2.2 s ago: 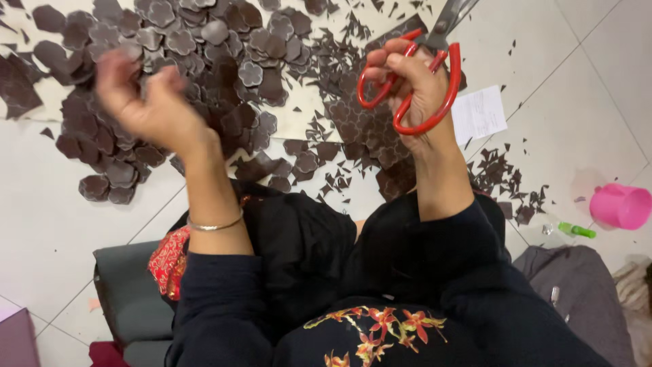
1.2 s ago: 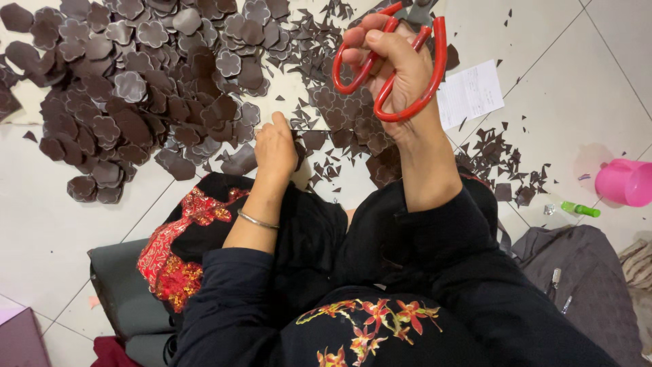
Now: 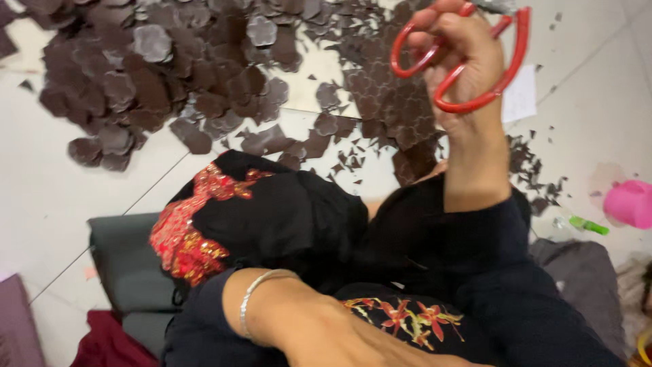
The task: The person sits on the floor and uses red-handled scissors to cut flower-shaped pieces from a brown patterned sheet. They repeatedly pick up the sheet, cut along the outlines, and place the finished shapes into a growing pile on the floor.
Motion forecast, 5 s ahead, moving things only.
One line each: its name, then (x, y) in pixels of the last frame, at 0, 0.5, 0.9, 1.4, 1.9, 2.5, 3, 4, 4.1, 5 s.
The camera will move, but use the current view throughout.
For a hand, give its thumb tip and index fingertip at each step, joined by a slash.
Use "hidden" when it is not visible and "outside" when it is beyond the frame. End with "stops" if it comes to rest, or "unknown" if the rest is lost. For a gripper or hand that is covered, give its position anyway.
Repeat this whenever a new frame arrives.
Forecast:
red-handled scissors: (481, 29) outside outside outside outside outside outside (570, 16) (579, 19) (564, 10)
brown flower-shaped piece: (328, 96) (328, 96) (346, 99) (361, 101) (378, 88) (372, 46) (404, 16) (511, 46) (522, 47) (504, 35)
left hand: outside/(487, 363) (298, 245)/(359, 175) (315, 104)/(317, 76) (374, 117)/(367, 75) (397, 99)/(393, 47) (366, 40)/(356, 20) (333, 128)/(317, 98) (306, 143)/(302, 133) (318, 158)/(311, 140) (379, 164)/(379, 150)
right hand: (455, 17)/(446, 7) outside outside outside outside (401, 33)/(397, 12) (417, 22)/outside (508, 37)/(514, 15) (515, 39)/(523, 19) (502, 31)/(513, 7)

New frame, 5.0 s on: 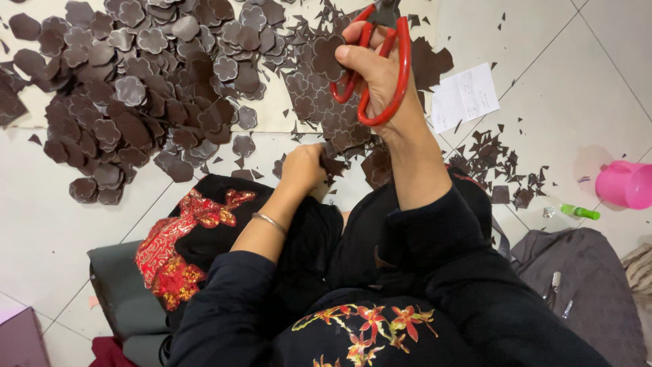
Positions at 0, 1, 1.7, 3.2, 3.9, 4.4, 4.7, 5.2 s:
red-handled scissors: (382, 33) (372, 32) (366, 31) (357, 30) (355, 31) (358, 30) (354, 28) (360, 19)
brown flower-shaped piece: (328, 57) (320, 53) (315, 52) (308, 55) (305, 56) (307, 53) (303, 52) (308, 46)
brown flower-shaped piece: hidden hidden hidden hidden hidden (281, 119) (274, 101) (274, 101)
left hand: (325, 163)/(325, 151) (323, 131)/(303, 107) (301, 117)/(289, 108) (294, 154)/(291, 143) (248, 155)/(232, 140) (287, 122)/(280, 116) (336, 143)/(323, 141) (359, 165)/(354, 163)
right hand: (343, 53)/(350, 35) (337, 46)/(341, 34) (331, 44)/(337, 31) (325, 51)/(328, 35) (323, 49)/(323, 37) (324, 46)/(326, 34) (320, 47)/(325, 32) (323, 42)/(330, 24)

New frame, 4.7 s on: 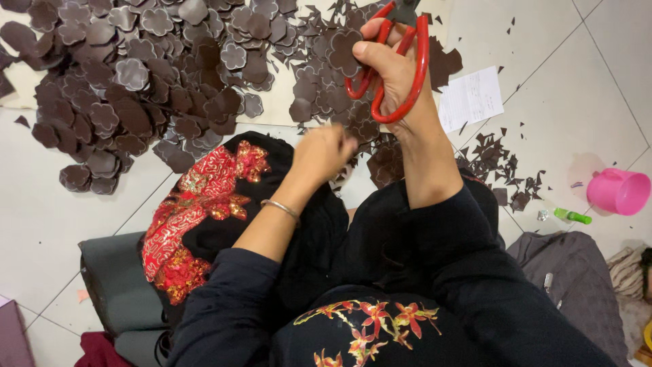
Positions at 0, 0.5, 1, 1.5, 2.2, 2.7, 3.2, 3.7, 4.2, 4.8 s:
red-handled scissors: (399, 31) (405, 22) (407, 23) (419, 24) (411, 20) (413, 19) (403, 28) (421, 44) (422, 54) (436, 34)
brown flower-shaped piece: (344, 51) (349, 46) (350, 44) (359, 44) (353, 41) (354, 38) (346, 61) (362, 81) (363, 91) (367, 74)
brown flower-patterned sheet strip: (385, 164) (385, 164) (390, 165) (371, 125) (302, 50) stops
left hand: (357, 142)/(343, 139) (377, 166)/(372, 163) (390, 171)/(395, 165) (357, 111)/(361, 103) (365, 144)/(365, 133) (351, 100)/(336, 76) (295, 111)/(295, 103) (308, 118)/(306, 116) (306, 115)/(307, 116) (316, 100)/(314, 87)
right hand: (363, 47)/(368, 32) (365, 42)/(372, 24) (366, 41)/(373, 23) (378, 38)/(386, 20) (372, 37)/(377, 19) (376, 34)/(380, 18) (361, 53)/(368, 39) (373, 70)/(381, 57) (371, 76)/(379, 60) (379, 68)/(387, 53)

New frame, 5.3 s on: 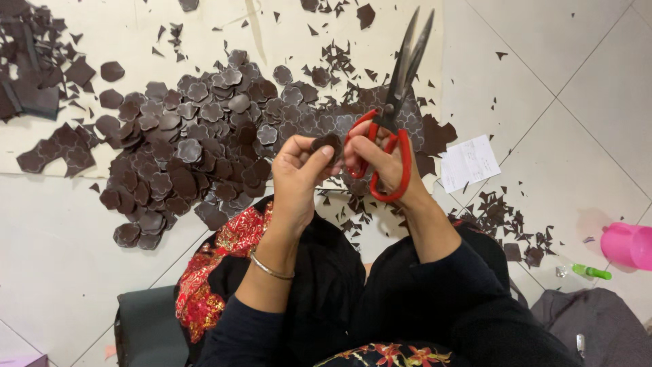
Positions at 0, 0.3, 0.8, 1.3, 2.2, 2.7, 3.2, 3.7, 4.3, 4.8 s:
red-handled scissors: (388, 120) (331, 147) (309, 154) (310, 156) (315, 156) (314, 155) (319, 153) (310, 153) (310, 153) (313, 146)
brown flower-shaped piece: (325, 147) (298, 133) (292, 130) (294, 132) (298, 134) (298, 135) (291, 134) (285, 128) stops
left hand: (328, 148)/(323, 145) (292, 133)/(285, 130) (280, 129)/(271, 126) (281, 132)/(272, 127) (284, 134)/(280, 125) (284, 135)/(280, 125) (275, 134)/(274, 126) (269, 132)/(271, 126) (267, 131)/(268, 128) (267, 134)/(267, 121)
right hand: (356, 141)/(351, 137) (330, 168)/(317, 158) (308, 178)/(302, 167) (315, 177)/(309, 176) (326, 175)/(317, 177) (333, 174)/(329, 183) (330, 172)/(338, 180) (313, 175)/(309, 170) (320, 173)/(321, 176) (316, 173)/(315, 163)

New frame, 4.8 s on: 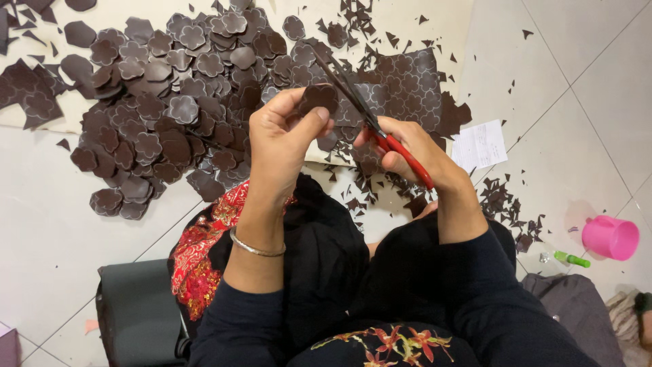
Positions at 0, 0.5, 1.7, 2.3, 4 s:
red-handled scissors: (375, 128) (374, 131) (444, 91) (445, 93) (449, 101)
brown flower-shaped piece: (318, 101) (321, 104) (277, 98) stops
brown flower-shaped piece: (328, 141) (328, 141) hidden (360, 122) (381, 124)
left hand: (325, 109)/(324, 93) (322, 112)/(321, 98) (340, 134)/(336, 105) (362, 115)/(359, 93) outside/(473, 320)
right hand: (391, 163)/(365, 145) (388, 163)/(368, 152) (466, 109)/(413, 119) (425, 110)/(423, 123) (400, 126)/(407, 116)

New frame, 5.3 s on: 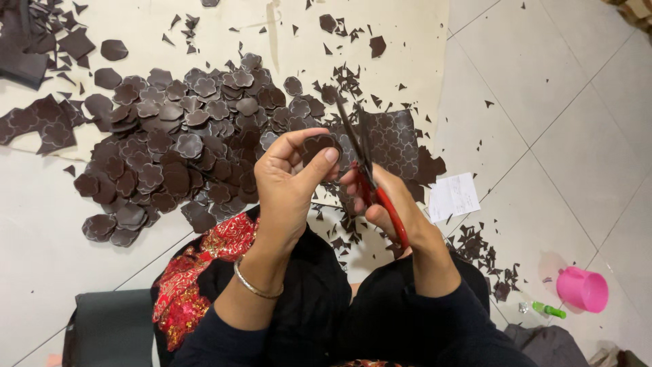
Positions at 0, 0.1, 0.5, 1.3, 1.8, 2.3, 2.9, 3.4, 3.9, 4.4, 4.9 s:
red-handled scissors: (367, 175) (360, 179) (351, 182) (350, 187) (360, 175) (394, 144) (449, 137) (481, 140) (503, 143) (507, 143) (488, 142)
brown flower-shaped piece: (321, 151) (320, 150) (321, 151) (318, 154) (315, 156) (274, 129) (249, 108) (257, 109) stops
brown flower-patterned sheet strip: (336, 152) (336, 152) (336, 152) (336, 152) (336, 152) (336, 152) (336, 152) (336, 152) (360, 158) (366, 156) (385, 161)
left hand: (331, 151)/(325, 135) (331, 150)/(322, 132) (327, 151)/(316, 129) (325, 156)/(315, 135) (320, 156)/(319, 137) (251, 128)/(264, 115) (265, 133)/(241, 107) (317, 167)/(310, 136) (340, 189)/(325, 152) (343, 185)/(316, 150) (359, 158)/(364, 150)
right hand: (375, 212)/(347, 181) (370, 215)/(343, 186) (366, 220)/(338, 194) (375, 221)/(356, 210) (382, 209)/(356, 197) (423, 157)/(362, 161) (490, 150)/(410, 149) (518, 148)/(446, 150) (533, 146)/(466, 145) (528, 141)/(471, 143) (462, 147)/(447, 140)

